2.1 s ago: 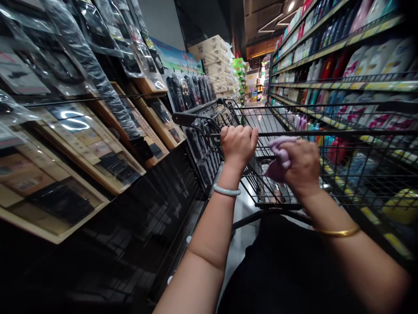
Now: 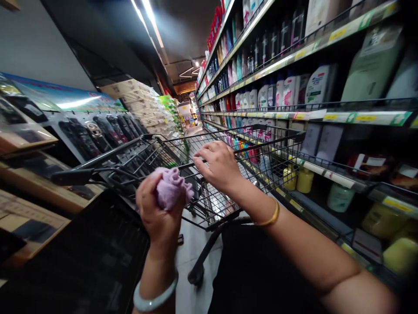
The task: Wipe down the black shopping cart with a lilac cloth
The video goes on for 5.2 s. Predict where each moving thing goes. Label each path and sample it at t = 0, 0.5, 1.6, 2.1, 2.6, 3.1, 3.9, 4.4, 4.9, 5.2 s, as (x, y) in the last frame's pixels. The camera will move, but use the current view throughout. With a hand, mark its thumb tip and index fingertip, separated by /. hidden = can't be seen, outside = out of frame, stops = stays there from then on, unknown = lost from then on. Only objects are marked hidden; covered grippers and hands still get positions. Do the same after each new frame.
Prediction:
lilac cloth: (172, 187) (163, 192) (193, 197) (195, 200) (215, 215) (185, 203) (163, 203) (165, 207) (160, 212) (167, 222)
left hand: (183, 188)/(162, 172) (175, 189)/(157, 182) (201, 199)/(191, 189) (200, 206)/(196, 194) (214, 221)/(215, 209) (193, 201)/(183, 192) (175, 200)/(156, 193) (179, 205)/(160, 197) (174, 208)/(152, 203) (177, 217)/(163, 211)
right hand: (191, 159)/(195, 162) (187, 168)/(191, 166) (191, 168)/(192, 163) (193, 169)/(192, 162) (194, 168)/(193, 162) (196, 170)/(193, 163) (194, 172)/(195, 168) (167, 182)/(176, 179) stops

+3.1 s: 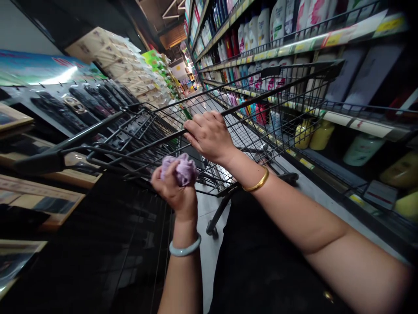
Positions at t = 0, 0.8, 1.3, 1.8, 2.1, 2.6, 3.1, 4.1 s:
lilac cloth: (180, 170) (154, 172) (158, 176) (153, 181) (164, 189) (190, 193) (203, 192) (231, 195)
left hand: (190, 168)/(175, 160) (167, 168)/(143, 162) (173, 173)/(150, 167) (168, 176)/(142, 173) (174, 184)/(156, 180) (194, 194)/(187, 185) (204, 194)/(206, 187) (230, 198)/(236, 192)
right hand: (184, 133)/(183, 126) (182, 135)/(185, 131) (152, 150)/(165, 146) (151, 153)/(166, 150) (151, 153)/(165, 149) (192, 144)/(185, 131) (193, 146)/(184, 129) (194, 146)/(182, 128)

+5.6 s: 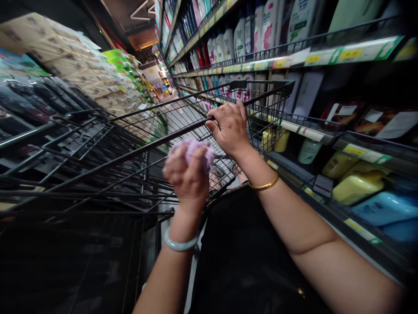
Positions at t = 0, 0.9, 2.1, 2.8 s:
lilac cloth: (196, 155) (218, 163) (215, 183) (217, 195)
black wire shopping cart: (173, 147) (181, 146) (186, 144) (185, 145)
left hand: (206, 157)/(203, 148) (223, 167)/(225, 160) (217, 186)/(220, 180) (216, 197)/(222, 192)

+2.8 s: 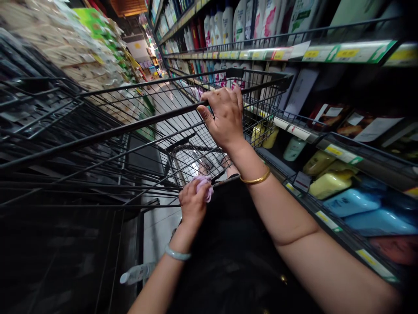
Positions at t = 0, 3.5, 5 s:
lilac cloth: (204, 188) (83, 166) (37, 185)
black wire shopping cart: (171, 131) (161, 141) (143, 151)
left hand: (203, 189)/(209, 184) (136, 163)/(113, 152) (82, 176)/(29, 177)
right hand: (198, 106)/(198, 97) (201, 110)/(203, 101) (166, 123)/(172, 119)

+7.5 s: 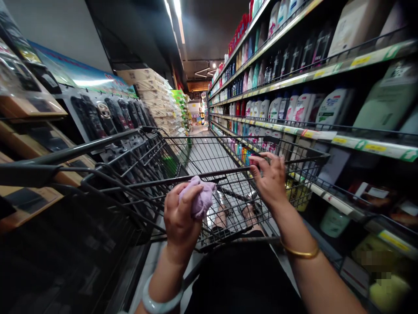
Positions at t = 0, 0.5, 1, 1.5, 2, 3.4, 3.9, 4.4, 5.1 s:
lilac cloth: (199, 197) (198, 186) (196, 187) (194, 187) (194, 179) (231, 150) (227, 148) (229, 143) (227, 143)
black wire shopping cart: (206, 183) (210, 180) (210, 180) (212, 179) (214, 177) (226, 167) (223, 164) (219, 161) (219, 160)
left hand: (202, 198)/(202, 186) (197, 189)/(198, 176) (195, 190)/(197, 177) (191, 189)/(193, 176) (195, 180)/(194, 168) (226, 153)/(229, 147) (227, 152)/(223, 146) stops
right hand: (249, 167)/(246, 161) (252, 164)/(251, 162) (252, 165)/(251, 163) (251, 167)/(250, 163) (246, 164)/(247, 160) (266, 157)/(268, 156) (258, 158)/(263, 156) (257, 159)/(262, 153) (254, 158)/(259, 152)

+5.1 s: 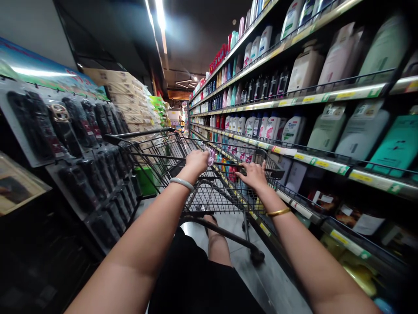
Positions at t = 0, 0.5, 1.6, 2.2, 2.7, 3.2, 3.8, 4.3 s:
lilac cloth: (210, 157) (209, 157) (202, 162) (214, 163) (221, 166) (214, 167) (239, 175) (229, 170)
black wire shopping cart: (202, 174) (202, 175) (197, 167) (209, 163) (211, 164) (210, 165) (208, 164) (210, 159)
left hand: (210, 164)/(206, 157) (209, 163)/(205, 156) (199, 164)/(201, 158) (221, 164)/(215, 158) (227, 166)/(219, 161) (219, 168)/(212, 162) (237, 175)/(237, 167) (234, 171)/(228, 164)
right hand: (236, 172)/(240, 166) (235, 172)/(239, 165) (229, 167)/(232, 165) (242, 165)/(241, 163) (240, 167)/(241, 167) (239, 172)/(236, 169) (242, 167)/(242, 175) (237, 167)/(234, 173)

